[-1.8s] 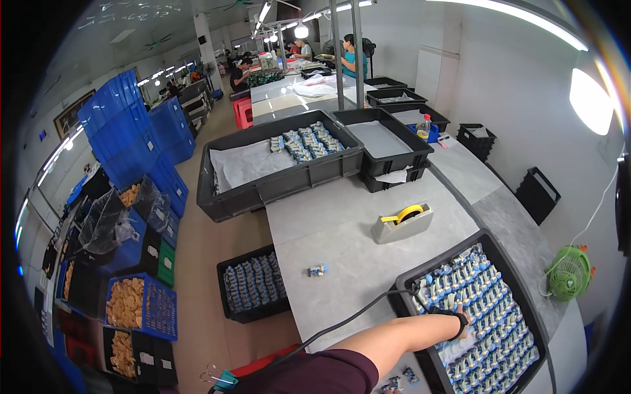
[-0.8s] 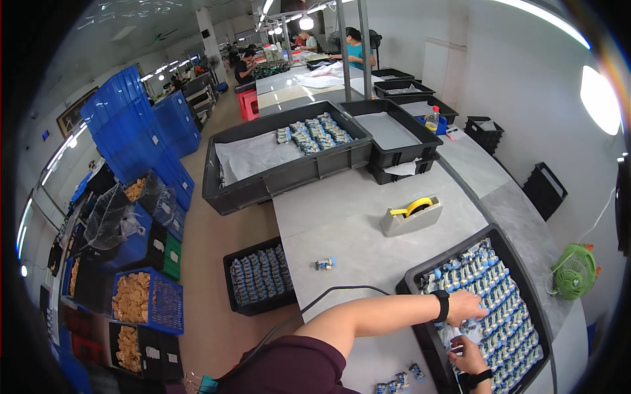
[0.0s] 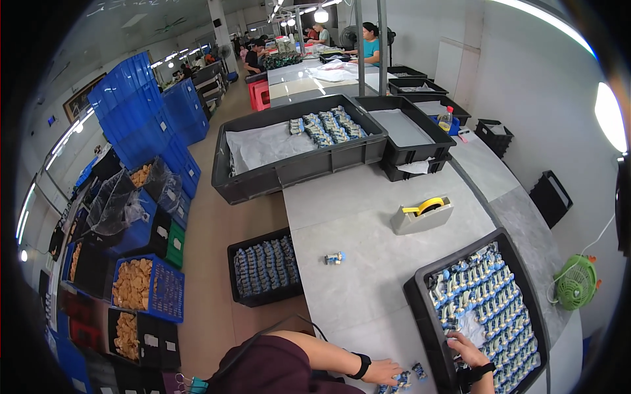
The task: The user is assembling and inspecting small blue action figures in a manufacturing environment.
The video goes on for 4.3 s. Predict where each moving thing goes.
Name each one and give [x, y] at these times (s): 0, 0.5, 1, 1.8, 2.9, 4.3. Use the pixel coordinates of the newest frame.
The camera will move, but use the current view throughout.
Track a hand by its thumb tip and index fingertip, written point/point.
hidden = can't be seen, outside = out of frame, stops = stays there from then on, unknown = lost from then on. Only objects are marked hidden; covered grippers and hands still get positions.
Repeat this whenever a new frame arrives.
handful of blue action figures: [457, 358] [458, 346] [459, 343] [462, 341] [398, 384] [398, 383]
left hand: [384, 381]/[389, 381] [374, 384]/[387, 384] [374, 381]/[392, 377] [377, 380]/[391, 375] [379, 388]/[399, 372] unknown
right hand: [449, 341]/[449, 336] [439, 350]/[448, 341] [444, 354]/[449, 342] [452, 350]/[454, 342] [395, 393]/[396, 381] [463, 376]/[480, 348]

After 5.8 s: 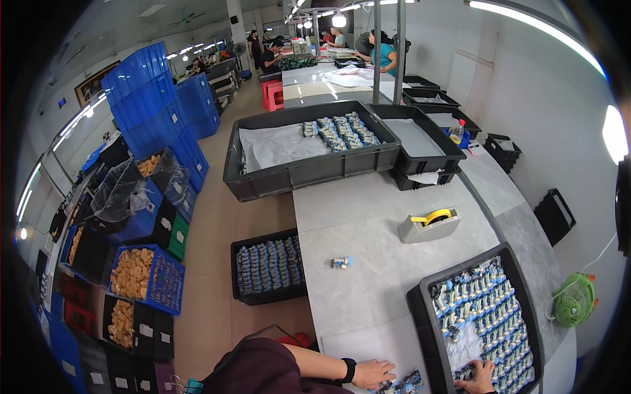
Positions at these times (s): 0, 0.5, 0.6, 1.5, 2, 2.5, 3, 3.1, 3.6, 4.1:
handful of blue action figures: [466, 373] [467, 372] [466, 373] outside outside hidden hidden hidden hidden hidden
handful of blue action figures: hidden hidden hidden [458, 328] [449, 328] [447, 332] [448, 334] [448, 335] [446, 335] [465, 319]
handful of blue action figures: hidden hidden hidden [471, 391] [471, 391] [471, 387] [470, 385] [468, 386] [461, 393] [494, 391]
left hand: [377, 387]/[392, 379] [380, 388]/[393, 378] [374, 388]/[392, 377] [405, 349]/[419, 340] [431, 332]/[460, 330] [446, 326]/[454, 337] [444, 332]/[452, 344] [445, 332]/[451, 343] [443, 331]/[449, 341] [453, 314]/[479, 324]
right hand: [460, 384]/[473, 363] [459, 382]/[473, 362] [460, 380]/[473, 363] outside outside outside/[466, 389] outside/[474, 371] outside/[472, 375] outside/[467, 384] outside/[496, 391]

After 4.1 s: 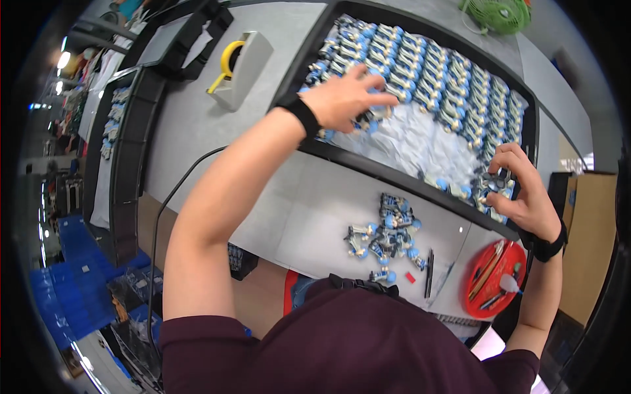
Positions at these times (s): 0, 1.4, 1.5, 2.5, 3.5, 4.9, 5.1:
handful of blue action figures: [369, 114] [353, 201] [353, 201] [353, 201] [353, 201] hidden hidden
handful of blue action figures: [493, 184] [391, 262] [391, 262] [383, 269] [383, 269] hidden hidden
handful of blue action figures: hidden [481, 200] [481, 200] [475, 187] [414, 241] [410, 246] hidden
handful of blue action figures: hidden [320, 129] [320, 129] [320, 129] [331, 126] [377, 219] [375, 220]
left hand: [349, 122]/[391, 106] [364, 275]/[380, 240] [366, 272]/[383, 238] [329, 184]/[338, 174] [311, 139]/[346, 122] [365, 229]/[380, 223] [364, 239]/[380, 229]
right hand: [498, 203]/[498, 177] [391, 282]/[400, 279] [392, 281]/[400, 277] [478, 197]/[482, 186] [419, 250]/[422, 239] [422, 271]/[425, 259] [424, 276]/[425, 268]

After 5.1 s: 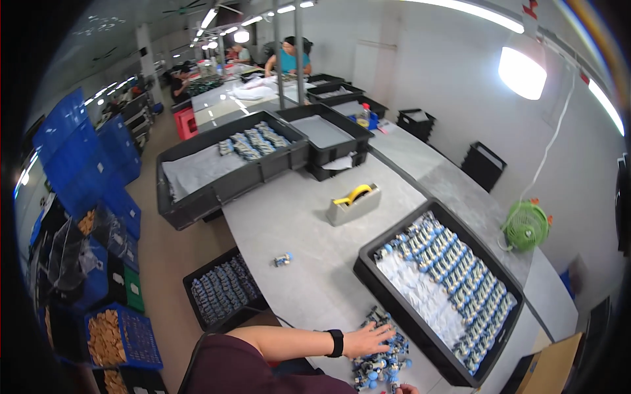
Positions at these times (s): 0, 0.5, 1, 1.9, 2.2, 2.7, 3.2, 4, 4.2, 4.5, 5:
left hand: [366, 350]/[383, 347] [325, 358]/[336, 348] [324, 359]/[332, 349] [298, 360]/[297, 349] [256, 368]/[251, 360] [269, 376]/[268, 369] [273, 367]/[279, 354] [288, 378]/[302, 363] [285, 372]/[298, 355] [295, 362]/[304, 344] unknown
right hand: [399, 392]/[401, 388] [391, 381]/[392, 377] outside/[365, 389] [302, 381]/[304, 371] [330, 347]/[336, 340] [299, 353]/[314, 353] [307, 359]/[321, 358] [353, 388]/[363, 377] outside/[349, 386] outside/[351, 393] outside/[366, 393]

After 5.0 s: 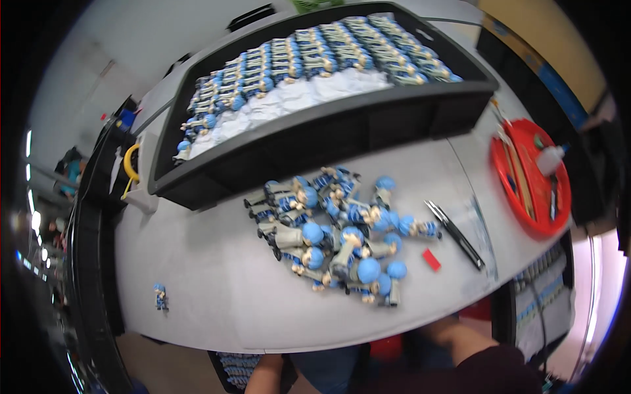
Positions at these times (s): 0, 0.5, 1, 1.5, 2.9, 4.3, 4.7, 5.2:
black pen-shaped tool: [456, 235] [456, 235] [456, 235] [456, 235] [458, 238] [453, 189] stops
small red eraser: [431, 260] [431, 260] [431, 260] [431, 260] [431, 260] [462, 203] [461, 208] [459, 214]
blue-haired action figure: [416, 228] [416, 228] [416, 228] [416, 228] [416, 228] [416, 228] [419, 232] [430, 304]
right hand: [429, 288]/[426, 259] [348, 232]/[323, 216] unknown

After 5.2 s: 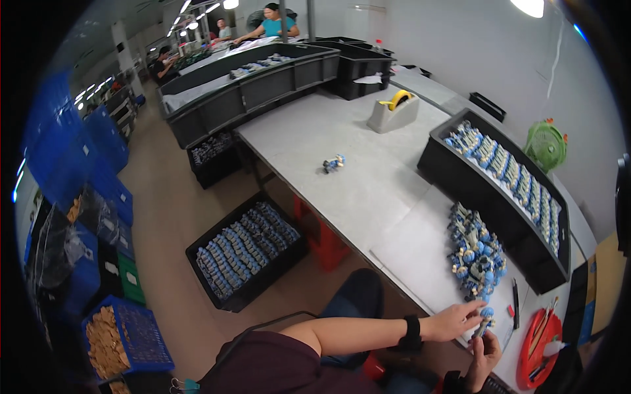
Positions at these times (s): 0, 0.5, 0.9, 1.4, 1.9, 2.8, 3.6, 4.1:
blue-haired action figure: [485, 321] [482, 311] [478, 314] [477, 315] [474, 316] [483, 376] outside outside
left hand: [478, 319]/[485, 306] [472, 302]/[480, 298] [467, 302]/[476, 298] [468, 304]/[477, 301] [468, 303]/[477, 300] [457, 304]/[467, 297] [459, 298]/[466, 295] [459, 299]/[465, 296]
right hand: [477, 338]/[481, 328] [463, 328]/[473, 325] [459, 329]/[472, 326] [458, 329]/[472, 327] [455, 331]/[473, 327] [475, 384]/[486, 373] outside outside

